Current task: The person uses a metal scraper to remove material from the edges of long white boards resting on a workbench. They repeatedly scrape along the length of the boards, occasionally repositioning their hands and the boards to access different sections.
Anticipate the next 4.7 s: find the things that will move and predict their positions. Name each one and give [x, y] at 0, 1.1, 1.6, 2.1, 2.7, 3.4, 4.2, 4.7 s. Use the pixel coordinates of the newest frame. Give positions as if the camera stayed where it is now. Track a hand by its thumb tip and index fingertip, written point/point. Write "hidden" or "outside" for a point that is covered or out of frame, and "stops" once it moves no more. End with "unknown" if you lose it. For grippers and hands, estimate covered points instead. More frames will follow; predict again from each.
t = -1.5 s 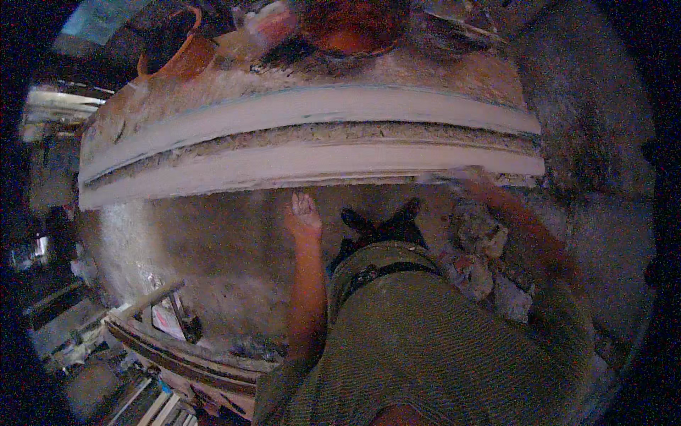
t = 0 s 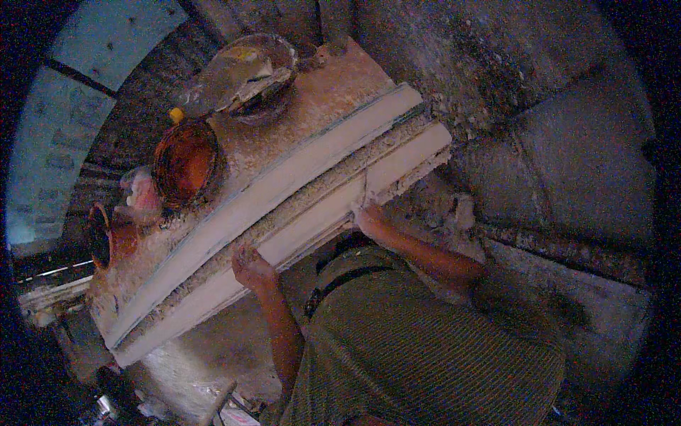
metal scraper: [365, 196] [436, 125] [353, 139] [327, 142] [373, 110] [347, 119] [342, 112] [354, 107]
left hand: [234, 256]/[235, 248] [309, 155]/[313, 149] [353, 139]/[354, 141] [330, 149]/[322, 142] [359, 116]/[358, 116] [350, 130]/[342, 127] [339, 114]/[335, 112] [346, 110]/[343, 108]
right hand: [353, 213]/[352, 201] [431, 134]/[438, 124] [364, 164]/[366, 148] [372, 131]/[373, 120] [414, 186]/[418, 175] [417, 209]/[418, 198] [420, 199]/[415, 195] [413, 209]/[411, 205]

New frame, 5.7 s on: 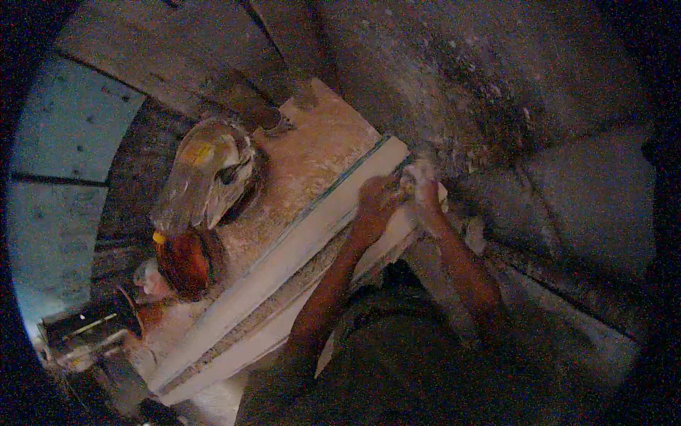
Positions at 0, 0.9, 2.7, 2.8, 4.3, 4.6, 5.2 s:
metal scraper: [405, 177] hidden [274, 247] [268, 253] [261, 258] [244, 273] [208, 310]
left hand: [395, 200]/[391, 183] [274, 300]/[266, 296] [280, 296]/[260, 296] [280, 297]/[261, 296] [227, 326]/[214, 326] stops

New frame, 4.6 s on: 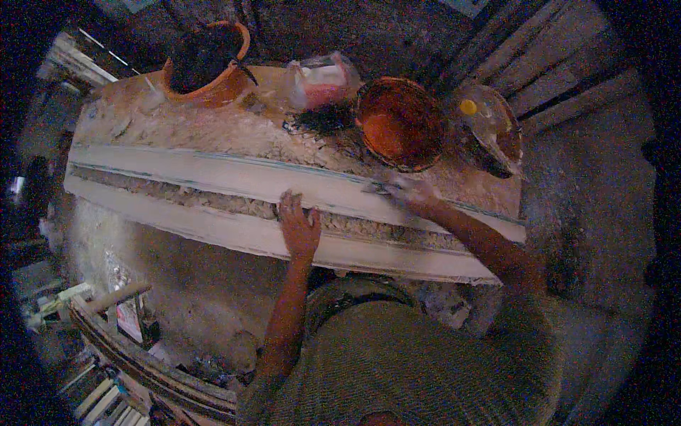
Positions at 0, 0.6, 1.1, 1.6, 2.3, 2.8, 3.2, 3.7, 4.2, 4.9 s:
metal scraper: [377, 189] [301, 175] [422, 199] [416, 198] [383, 187] [365, 182] [274, 166] [169, 156] [301, 174] [251, 163]
left hand: [313, 209]/[299, 196] [315, 210]/[295, 194] [307, 210]/[292, 197] [307, 208]/[291, 195] [307, 210]/[290, 197] [295, 215]/[277, 198] [203, 193]/[185, 179] [204, 197]/[184, 184] [208, 196]/[190, 181] [172, 146]/[167, 138]
right hand: [395, 191]/[390, 182] [323, 190]/[316, 178] [432, 217]/[428, 205] [420, 211]/[423, 197] [386, 203]/[386, 190] [366, 196]/[369, 182] [286, 173]/[275, 161] [195, 169]/[185, 163] [293, 178]/[293, 164] [258, 177]/[260, 165]

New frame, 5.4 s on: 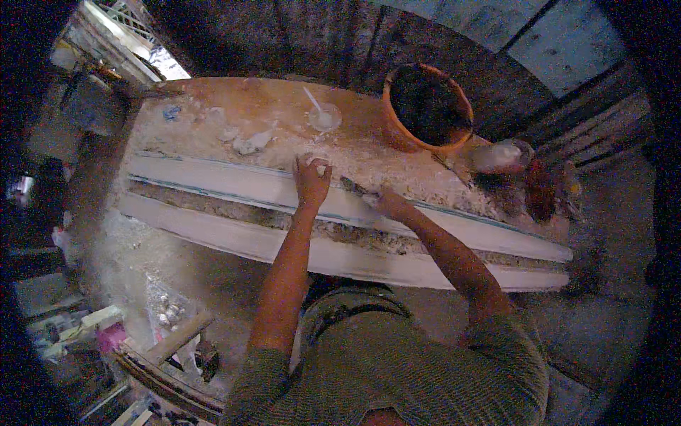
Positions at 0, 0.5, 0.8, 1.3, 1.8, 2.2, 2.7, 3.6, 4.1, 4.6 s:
metal scraper: [354, 187] [289, 182] [312, 187] [204, 165] [235, 171] [194, 169] [171, 165] [176, 155] [130, 152] [167, 151]
left hand: [331, 170]/[325, 163] [274, 194]/[243, 189] [247, 201]/[216, 193] [231, 207]/[214, 191] [226, 212]/[217, 195] [198, 211]/[193, 195] [160, 192]/[151, 176] [158, 193]/[154, 176] [130, 159]/[135, 152] [154, 157]/[159, 148]
right hand: [376, 204]/[378, 191] [318, 191]/[310, 184] [322, 185]/[314, 179] [222, 160]/[218, 156] [251, 170]/[248, 164] [204, 172]/[203, 168] [183, 168]/[180, 164] [174, 168]/[182, 164] [143, 183]/[152, 169] [201, 215]/[212, 211]

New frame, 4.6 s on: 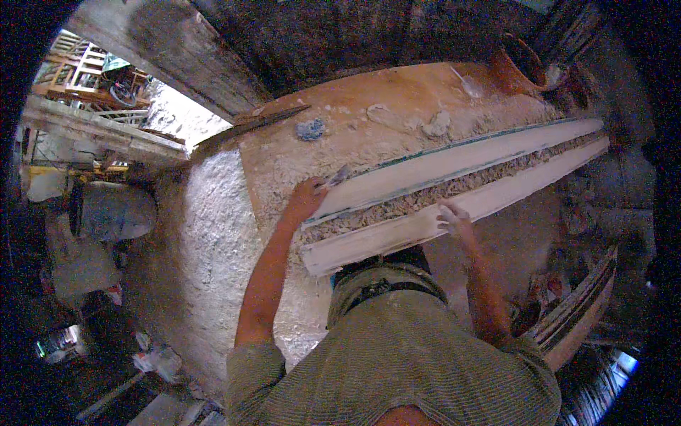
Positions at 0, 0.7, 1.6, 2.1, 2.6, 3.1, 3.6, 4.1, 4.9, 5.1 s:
metal scraper: [336, 178] [419, 152] [513, 117] [532, 132] [554, 129] [562, 132] [573, 130] [592, 131] [601, 131] [603, 131]
left hand: [322, 192]/[318, 182] [415, 160]/[409, 149] [508, 122]/[505, 112] [528, 135]/[524, 127] [550, 132]/[546, 125] [560, 135]/[556, 129] [572, 133]/[568, 127] [590, 135]/[586, 129] [605, 150]/[604, 146] [598, 145]/[595, 139]
right hand: [442, 207]/[438, 201] [447, 196]/[447, 190] [489, 322]/[487, 324] [490, 298]/[486, 300] [555, 221]/[552, 222] [578, 190]/[574, 192] [582, 208]/[582, 207] [592, 206]/[591, 207] [607, 152]/[604, 150] [605, 138]/[603, 136]

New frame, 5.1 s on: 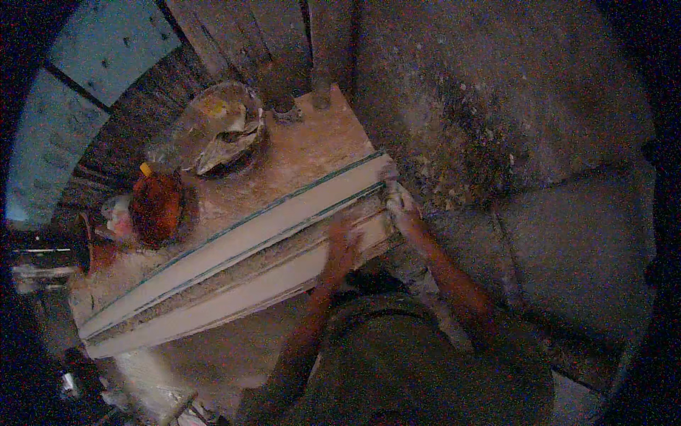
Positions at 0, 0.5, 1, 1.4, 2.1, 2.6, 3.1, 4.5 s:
metal scraper: [389, 177] [417, 167] [414, 151] [389, 160] [435, 163] [411, 175] [259, 233] [213, 233]
left hand: [356, 233]/[349, 218] [228, 274]/[221, 270] [292, 214]/[284, 204] [280, 223]/[273, 214] [271, 244]/[268, 239] [273, 275]/[269, 269] [270, 271]/[267, 266] [205, 344]/[205, 340]
right hand: [394, 194]/[393, 186] [420, 152]/[423, 145] [413, 154]/[416, 147] [397, 173]/[395, 159] [428, 176]/[423, 163] [422, 174]/[413, 167] [289, 208]/[279, 204] [231, 231]/[229, 219]

